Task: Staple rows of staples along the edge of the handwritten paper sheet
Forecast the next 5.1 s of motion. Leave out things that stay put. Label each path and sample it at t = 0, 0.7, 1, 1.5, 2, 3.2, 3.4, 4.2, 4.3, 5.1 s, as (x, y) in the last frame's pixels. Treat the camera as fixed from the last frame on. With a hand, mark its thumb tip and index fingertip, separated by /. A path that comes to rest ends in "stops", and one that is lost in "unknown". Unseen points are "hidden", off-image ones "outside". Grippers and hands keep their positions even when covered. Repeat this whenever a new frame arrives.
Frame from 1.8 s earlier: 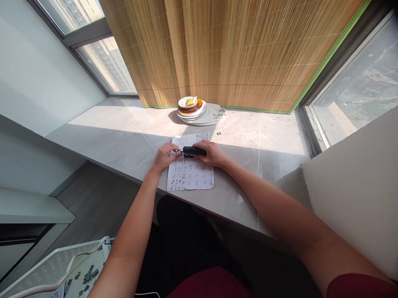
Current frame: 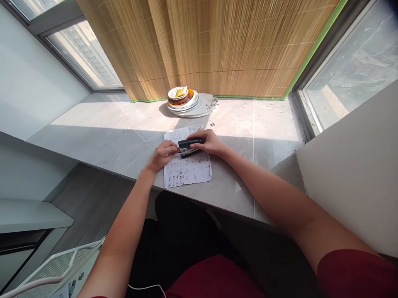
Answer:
black stapler with orange button: (190, 146) (188, 148) (195, 138) (218, 133) (206, 135) (197, 137) (197, 138) (211, 132) (211, 128) (199, 148)
handwritten paper sheet: (187, 160) (187, 160) (187, 160) (185, 157) (185, 154) (190, 154) (190, 154) (190, 155) (188, 155) (178, 169)
left hand: (178, 150)/(181, 153) (177, 151)/(179, 145) (180, 150)/(181, 139) (183, 150)/(184, 147) (202, 151)/(206, 139) (204, 160)/(214, 148) (204, 160)/(214, 150) (202, 161)/(212, 149) (199, 152)/(208, 144) (165, 122)/(159, 132)
right hand: (189, 146)/(187, 140) (188, 151)/(184, 142) (194, 137)/(192, 130) (224, 131)/(223, 123) (220, 136)/(216, 130) (216, 138)/(204, 134) (216, 137)/(204, 135) (227, 135)/(221, 128) (228, 131)/(226, 125) (215, 140)/(222, 140)

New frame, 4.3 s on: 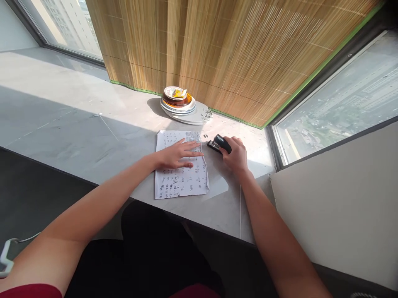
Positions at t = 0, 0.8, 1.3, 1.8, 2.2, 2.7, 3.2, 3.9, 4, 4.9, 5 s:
black stapler with orange button: (221, 145) (208, 164) (165, 157) (165, 157) (165, 157) (187, 156) (191, 135) (188, 142) stops
handwritten paper sheet: (181, 165) (166, 179) (166, 179) (166, 179) (166, 179) (166, 179) (182, 174) (194, 168) stops
left hand: (193, 164)/(202, 156) (158, 122)/(148, 131) (121, 108)/(124, 127) (122, 105)/(125, 128) (135, 108)/(131, 128) (175, 140)/(159, 146) (175, 140)/(158, 147) (170, 126)/(161, 134) (172, 128)/(166, 134) (174, 129)/(164, 134) (172, 128)/(162, 133)
right hand: (222, 148)/(221, 141) (211, 154)/(216, 155) (183, 138)/(186, 129) (162, 136)/(161, 122) (174, 138)/(178, 125) (191, 146)/(192, 146) (196, 139)/(194, 131) (207, 134)/(210, 142) (206, 135)/(213, 141) (201, 141)/(211, 141) (201, 141)/(211, 141)

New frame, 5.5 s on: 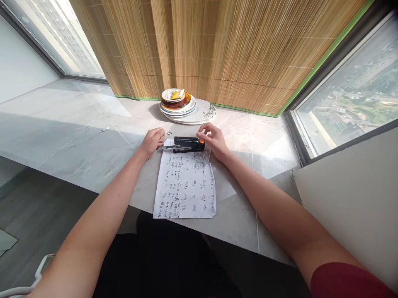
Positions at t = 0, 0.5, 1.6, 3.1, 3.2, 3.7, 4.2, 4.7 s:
black stapler with orange button: (188, 145) (190, 134) (191, 136) (187, 144) (187, 144) (190, 146) (190, 146) (190, 140)
short strip of staples: hidden hidden (155, 133) (211, 131) stops
pair of short staple strips: (169, 133) (169, 133) (169, 133) (169, 133) (169, 133) (169, 133) (165, 131) (160, 127)
left hand: (167, 131)/(159, 138) (155, 118)/(161, 131) (159, 123)/(158, 131) (173, 150)/(177, 135) (173, 151)/(177, 135) (157, 125)/(160, 129) (166, 137)/(171, 137) (167, 128)/(167, 126)
right hand: (197, 135)/(201, 136) (196, 141)/(189, 130) (193, 141)/(190, 131) (185, 156)/(168, 152) (185, 157)/(168, 152) (209, 129)/(207, 128) (206, 126)/(201, 134) (190, 143)/(189, 137)

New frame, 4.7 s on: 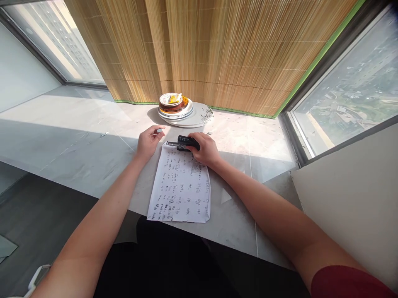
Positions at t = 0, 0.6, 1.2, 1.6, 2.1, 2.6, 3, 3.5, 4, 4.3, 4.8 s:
black stapler with orange button: (188, 143) (187, 144) (187, 143) (187, 144) (187, 144) (195, 141) (188, 151) (224, 152) (226, 165) (222, 168) (220, 168)
handwritten paper sheet: (181, 181) (181, 181) (181, 181) (181, 181) (181, 181) (181, 181) (181, 181) (180, 184) (174, 182) stops
pair of short staple strips: (159, 131) (164, 140) (164, 141) (168, 144) hidden hidden hidden hidden hidden hidden hidden
left hand: (165, 131)/(165, 129) (175, 140)/(174, 140) (176, 142)/(176, 139) (181, 148)/(178, 143) (180, 148)/(179, 142) (175, 145)/(174, 140) (183, 154)/(178, 145) (192, 174)/(196, 170) (194, 177)/(208, 178) (193, 177)/(209, 178) (194, 184)/(210, 180)
right hand: (188, 146)/(187, 140) (188, 146)/(187, 141) (188, 146)/(187, 140) (187, 147)/(185, 142) (188, 146)/(186, 141) (193, 138)/(193, 134) (186, 151)/(185, 144) (221, 150)/(221, 144) (223, 165)/(218, 159) (223, 167)/(214, 165) (222, 167)/(212, 165)

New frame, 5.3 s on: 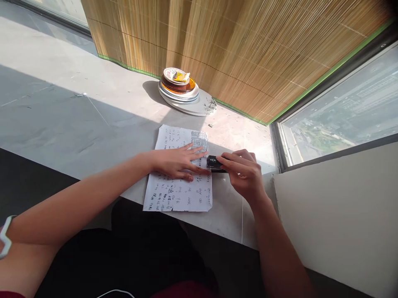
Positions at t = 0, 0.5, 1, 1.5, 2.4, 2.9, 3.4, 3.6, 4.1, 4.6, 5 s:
black stapler with orange button: (216, 164) (214, 161) (213, 159) (213, 159) (231, 153) (186, 151) (201, 159) (201, 159) (201, 159) (201, 159) (177, 153)
handwritten paper sheet: (180, 169) (178, 170) (178, 171) (177, 171) (178, 172) (183, 192) stops
left hand: (193, 180)/(209, 175) (193, 183)/(209, 175) (193, 184)/(209, 177) (193, 184)/(208, 176) (196, 166)/(208, 162) (145, 105)/(143, 119) (134, 109)/(133, 123) (103, 124)/(104, 136) (95, 125)/(102, 139) (154, 152)/(162, 141) (152, 155)/(161, 144)
right hand: (226, 163)/(214, 160) (220, 163)/(206, 151) (220, 162)/(205, 151) (218, 161)/(205, 151) (233, 158)/(236, 158) (187, 161)/(195, 159) (199, 130)/(202, 123) (175, 125)/(182, 117) (155, 128)/(156, 116) (186, 129)/(181, 120) (184, 168)/(178, 154)

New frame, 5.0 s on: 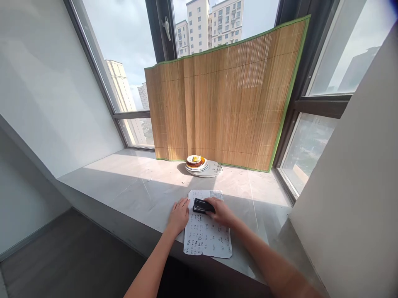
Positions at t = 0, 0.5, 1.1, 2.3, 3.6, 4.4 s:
left hand: (187, 208)/(191, 201) (184, 207)/(189, 201) (173, 200)/(177, 198) (195, 200)/(205, 204) (180, 199)/(184, 199) (185, 202)/(189, 198)
right hand: (208, 215)/(202, 204) (213, 200)/(207, 202) (205, 205)/(200, 203) (195, 214)/(193, 215) (209, 199)/(206, 194) (206, 207)/(202, 201)

